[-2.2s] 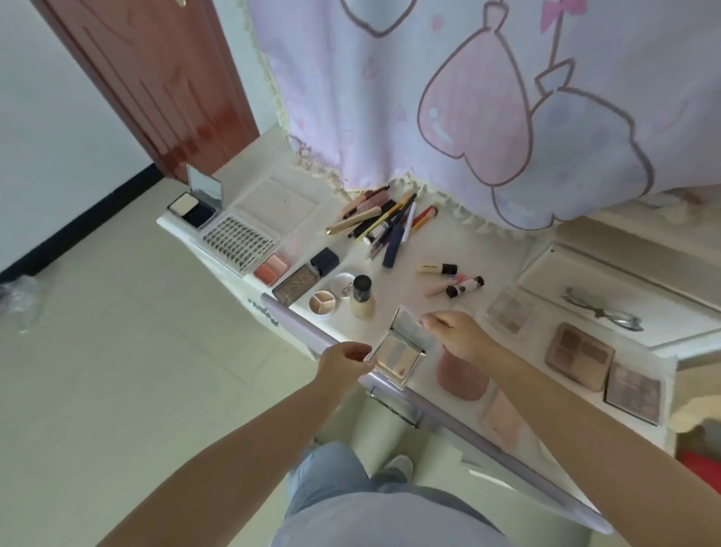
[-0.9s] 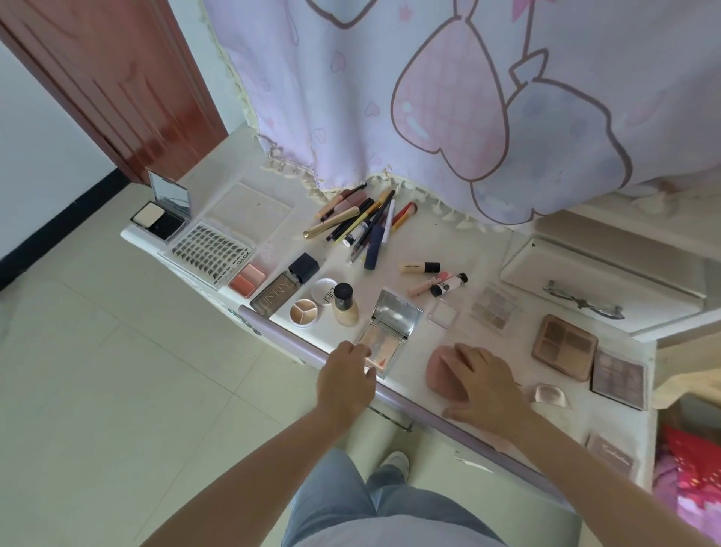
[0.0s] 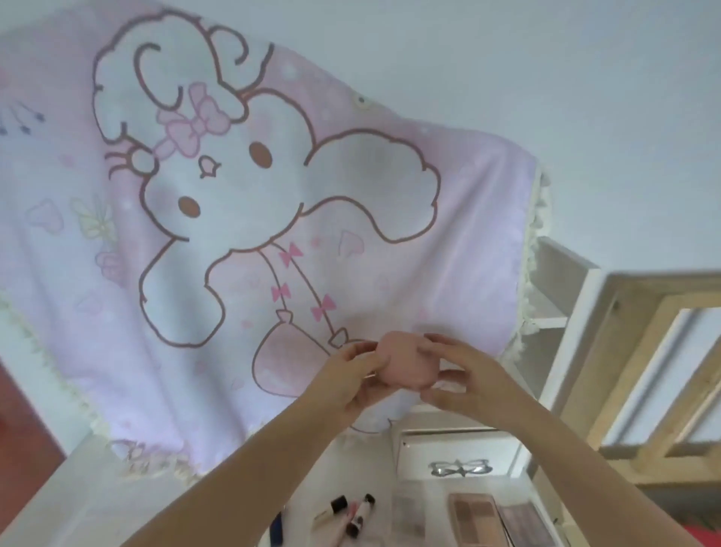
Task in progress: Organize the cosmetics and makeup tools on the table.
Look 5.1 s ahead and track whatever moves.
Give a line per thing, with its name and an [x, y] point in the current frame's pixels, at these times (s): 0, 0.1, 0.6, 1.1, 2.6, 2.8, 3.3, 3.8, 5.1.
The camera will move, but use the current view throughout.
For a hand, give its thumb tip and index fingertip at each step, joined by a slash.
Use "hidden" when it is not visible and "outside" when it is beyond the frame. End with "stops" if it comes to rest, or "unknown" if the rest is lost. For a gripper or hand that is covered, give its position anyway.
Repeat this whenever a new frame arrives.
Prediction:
round pink powder compact: [407, 360] [415, 334] [411, 252] [402, 246] [401, 502] outside outside outside outside
peach cosmetic tube: outside outside outside outside outside outside outside outside [421, 464]
left hand: [389, 356]/[391, 349] [397, 330]/[407, 321] [405, 279]/[410, 238] [395, 263]/[408, 244] [389, 537]/[396, 480] outside/[397, 546] outside outside [411, 506]/[402, 461]
right hand: [415, 395]/[411, 347] [419, 366]/[420, 321] [415, 272]/[418, 242] [412, 249]/[406, 236] [436, 449]/[421, 450] [425, 489]/[421, 502] outside outside [434, 444]/[434, 468]

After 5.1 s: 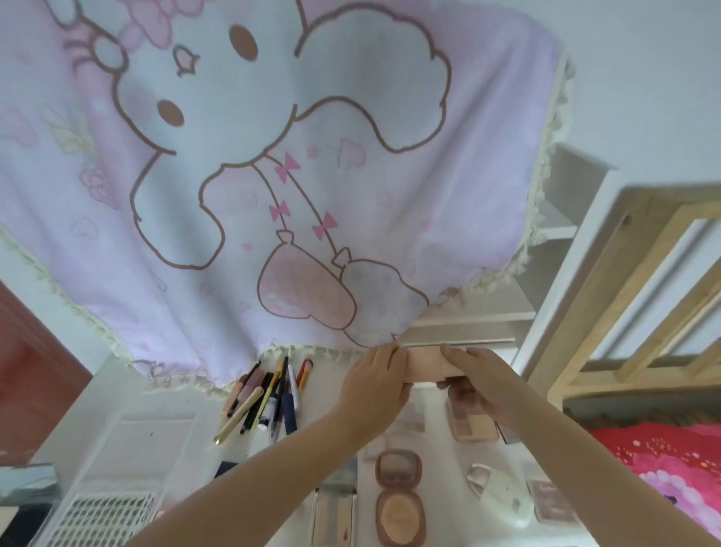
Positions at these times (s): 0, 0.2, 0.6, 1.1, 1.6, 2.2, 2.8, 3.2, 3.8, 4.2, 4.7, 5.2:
peach cosmetic tube: [424, 364] [411, 308] [401, 286] [404, 341] [430, 450] [459, 508] [458, 497] [456, 493] [459, 499] stops
white sunscreen bottle: [502, 495] [502, 495] [502, 495] [502, 495] [502, 495] [502, 495] [502, 495] [502, 495] [509, 501] [505, 452] [522, 393] [510, 377]
left hand: [413, 399]/[406, 362] [390, 322]/[393, 307] [382, 279]/[391, 283] [389, 337]/[397, 342] [413, 448]/[420, 453] [449, 512]/[445, 510] [464, 507]/[430, 504] [460, 505]/[420, 499] outside/[464, 529] [531, 484]/[476, 438] [536, 408]/[501, 389] [494, 361]/[504, 374]
right hand: [436, 346]/[436, 366] [430, 291]/[436, 313] [441, 285]/[418, 251] [445, 331]/[429, 316] [455, 419]/[454, 410] [444, 464]/[439, 462] [441, 457]/[439, 460] [444, 454]/[440, 455] [487, 500]/[503, 479] [496, 439]/[494, 425] [522, 360]/[545, 386] [528, 363]/[518, 345]

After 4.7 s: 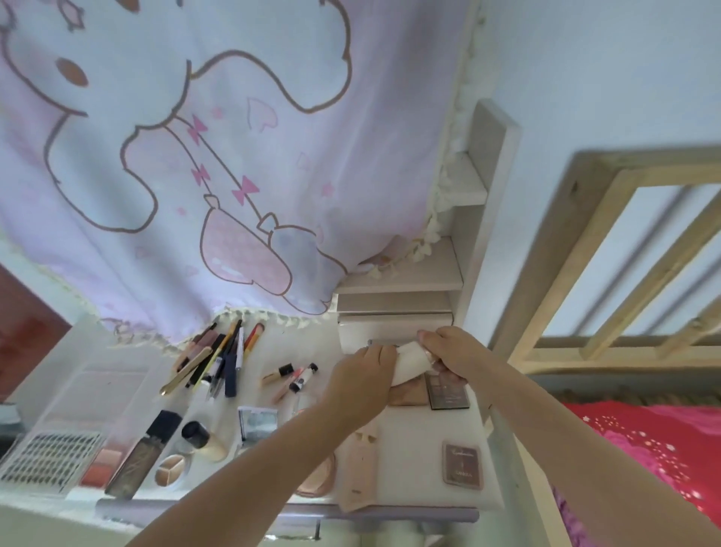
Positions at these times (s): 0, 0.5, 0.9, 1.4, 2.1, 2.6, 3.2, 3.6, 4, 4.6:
white sunscreen bottle: [408, 362] [391, 346] [389, 353] [412, 397] [403, 465] [405, 468] [406, 465] stops
four-pan red eyeshadow palette: [462, 465] [462, 465] [462, 465] [462, 465] [462, 465] [462, 465] [462, 465] [456, 459] [457, 445] [453, 333]
left hand: [416, 377]/[388, 357] [383, 329]/[386, 342] [385, 342]/[384, 352] [406, 392]/[412, 396] [395, 466]/[398, 465] [400, 468]/[393, 475] [392, 464]/[379, 456] [395, 452]/[385, 444] [433, 453]/[420, 410] [443, 368]/[449, 329]
right hand: [417, 330]/[429, 356] [414, 332]/[397, 314] [407, 327]/[402, 326] [424, 375]/[415, 369] [417, 432]/[411, 427] [410, 433]/[399, 426] [405, 428]/[395, 422] [449, 475]/[440, 432] [461, 471]/[453, 432] [462, 353]/[438, 325]

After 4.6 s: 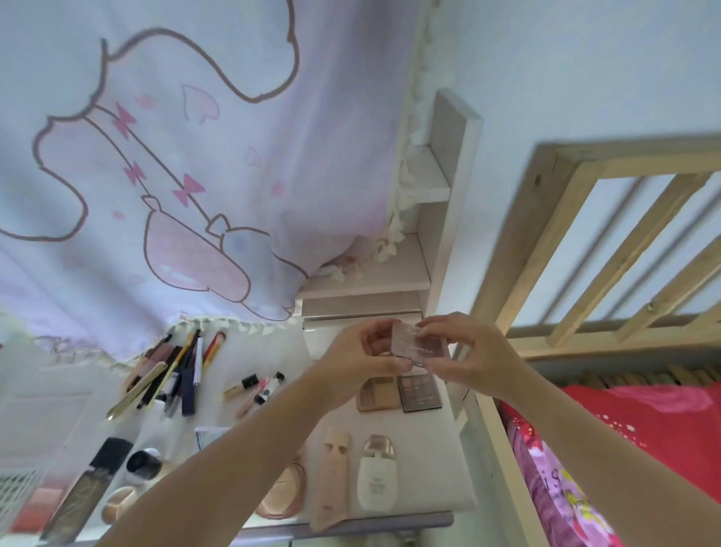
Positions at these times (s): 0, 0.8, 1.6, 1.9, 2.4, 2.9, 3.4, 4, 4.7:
four-pan red eyeshadow palette: [417, 344] [433, 354] [427, 482] [436, 482] stops
nine-pan dark brown eyeshadow palette: [419, 392] [419, 392] [419, 392] [419, 392] [419, 392] [421, 389] [470, 337] [490, 337] [440, 385]
left hand: [408, 381]/[414, 337] [428, 386]/[430, 339] [411, 497]/[411, 488] [423, 501]/[417, 490] [420, 510]/[416, 495] [421, 472]/[403, 470] [458, 358]/[437, 333] [459, 366]/[450, 331] [413, 414]/[403, 407]
right hand: [427, 365]/[403, 332] [442, 337]/[420, 333] [435, 418]/[438, 442] [429, 417]/[437, 439] [425, 416]/[447, 433] [431, 405]/[418, 384] [479, 351]/[440, 334] [459, 314]/[443, 315] [433, 349]/[433, 369]

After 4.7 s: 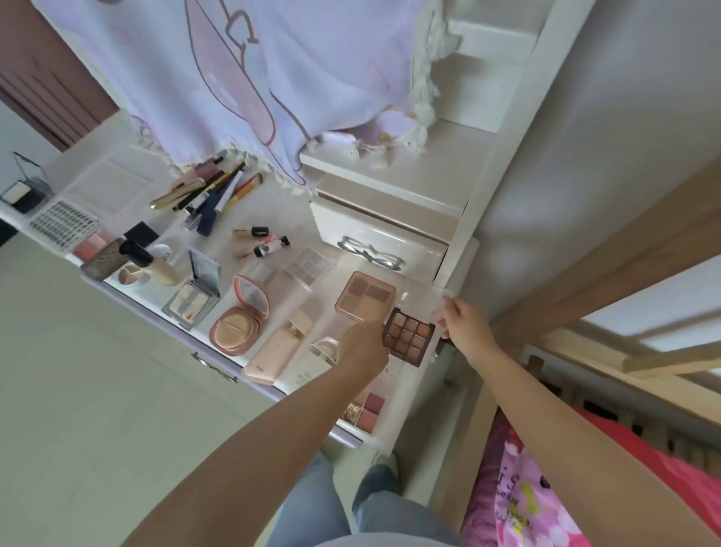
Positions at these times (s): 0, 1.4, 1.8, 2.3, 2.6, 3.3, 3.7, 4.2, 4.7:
tan contour palette: [365, 298] [354, 304] [350, 299] [341, 295] [340, 317] [347, 319] stops
clear pastel eyeshadow palette: [308, 267] [308, 267] [308, 267] [308, 267] [308, 267] [308, 267] [308, 267] [295, 259] [241, 179]
left hand: [380, 345]/[378, 333] [301, 290]/[310, 274] [307, 284]/[319, 260] [310, 281]/[326, 283] [304, 299]/[320, 298] [314, 303]/[321, 303] [271, 241]/[281, 233] [247, 243]/[257, 222] [218, 197]/[267, 181]
right hand: [443, 296]/[434, 316] [340, 321]/[359, 284] [334, 307]/[355, 281] [393, 259]/[369, 266] [376, 289]/[366, 285] [385, 289]/[372, 295] [323, 269]/[328, 267] [284, 272]/[302, 254] [232, 202]/[246, 176]

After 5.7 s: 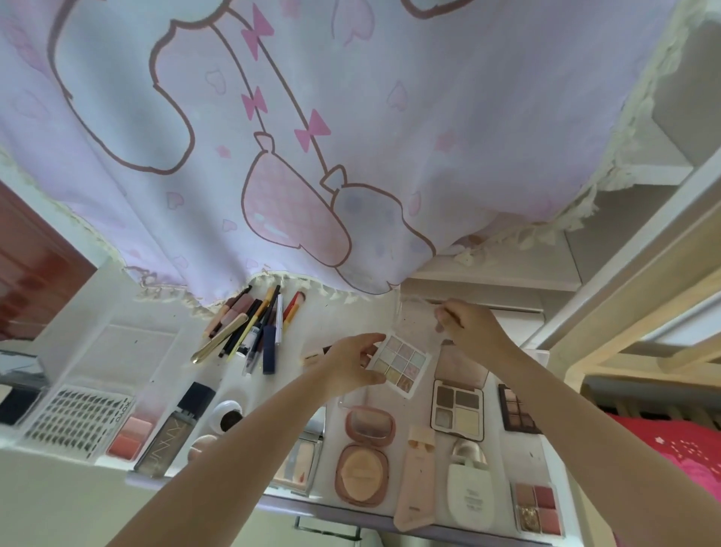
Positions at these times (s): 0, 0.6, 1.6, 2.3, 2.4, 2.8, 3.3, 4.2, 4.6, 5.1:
clear pastel eyeshadow palette: [399, 364] [399, 388] hidden [394, 395] stops
small clear square makeup case: hidden hidden [355, 391] [351, 346] [325, 332] [272, 298] [258, 286] [293, 322] [321, 356] [369, 374]
left hand: [383, 379]/[385, 335] [383, 403]/[377, 380] [315, 354]/[315, 345] [316, 349]/[319, 322] [313, 339]/[321, 302] [259, 312]/[259, 283] [244, 270]/[265, 266] [271, 340]/[278, 315] [292, 370]/[323, 343] [337, 362]/[351, 349]
right hand: [437, 307]/[434, 322] [421, 344]/[415, 342] [365, 390]/[362, 373] [338, 359]/[343, 339] [307, 347]/[317, 326] [265, 322]/[248, 304] [241, 291]/[236, 275] [279, 338]/[284, 319] [326, 339]/[323, 340] [386, 348]/[382, 360]

